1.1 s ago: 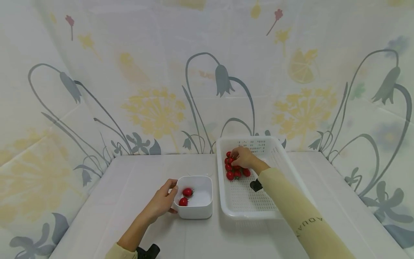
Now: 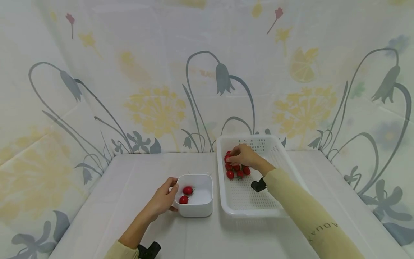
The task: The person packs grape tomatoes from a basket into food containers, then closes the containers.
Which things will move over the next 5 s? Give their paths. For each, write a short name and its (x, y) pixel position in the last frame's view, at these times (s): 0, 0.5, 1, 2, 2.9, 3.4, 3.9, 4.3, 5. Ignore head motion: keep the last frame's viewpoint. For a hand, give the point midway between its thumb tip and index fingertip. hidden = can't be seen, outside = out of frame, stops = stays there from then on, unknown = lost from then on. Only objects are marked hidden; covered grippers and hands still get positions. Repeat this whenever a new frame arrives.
red grape tomato: (228, 159) (226, 160) (225, 161) (213, 174) (193, 188) (191, 192) hidden hidden hidden
right hand: (230, 158) (229, 159) (227, 160) (214, 174) (194, 188) (187, 199) (185, 203) (185, 202) (190, 198)

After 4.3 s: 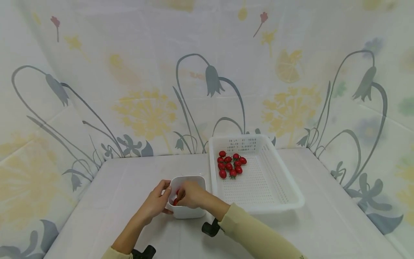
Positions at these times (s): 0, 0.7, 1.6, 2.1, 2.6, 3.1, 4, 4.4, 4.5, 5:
right hand: (179, 203) (183, 199) (205, 186) (225, 177) (239, 166) (243, 165) (240, 167) (239, 166) stops

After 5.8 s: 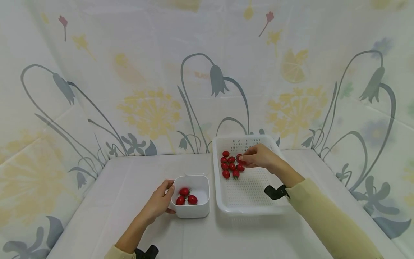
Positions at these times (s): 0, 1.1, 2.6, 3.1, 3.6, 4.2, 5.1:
red grape tomato: (242, 160) (216, 175) (187, 192) hidden hidden (189, 203) (189, 203)
right hand: (242, 158) (216, 175) (182, 198) (181, 202) (184, 201) (202, 184) (236, 165)

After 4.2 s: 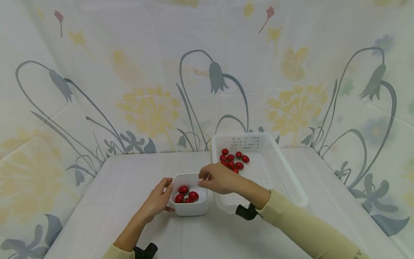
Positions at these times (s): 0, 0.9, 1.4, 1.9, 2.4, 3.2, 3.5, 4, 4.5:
red grape tomato: (235, 170) (235, 170) (235, 170) (235, 170) (235, 172) (232, 165) (230, 163) (221, 164) (203, 180)
right hand: (201, 182) (235, 163) (241, 163) (241, 169) (236, 171) (234, 165) (232, 162) (223, 164) (205, 179)

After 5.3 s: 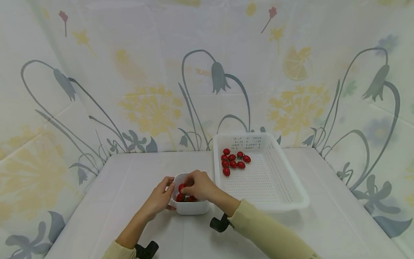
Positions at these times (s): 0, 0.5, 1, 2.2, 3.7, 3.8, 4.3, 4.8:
red grape tomato: (183, 189) (178, 195) stops
right hand: (184, 188) (181, 195) (186, 189) (227, 162) (248, 157) stops

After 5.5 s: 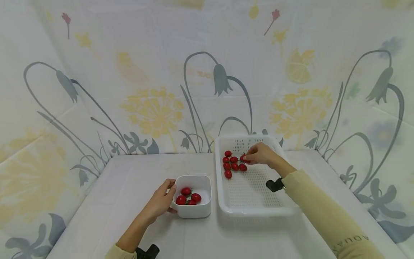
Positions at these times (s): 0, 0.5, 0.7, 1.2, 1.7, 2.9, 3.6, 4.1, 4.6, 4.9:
red grape tomato: (246, 159) (239, 161) (236, 163) (228, 166) (213, 175) (194, 184) hidden hidden (199, 191) (199, 191)
right hand: (247, 157) (240, 161) (236, 163) (230, 167) (214, 176) (195, 185) (197, 187) (194, 185) (204, 178) (220, 167)

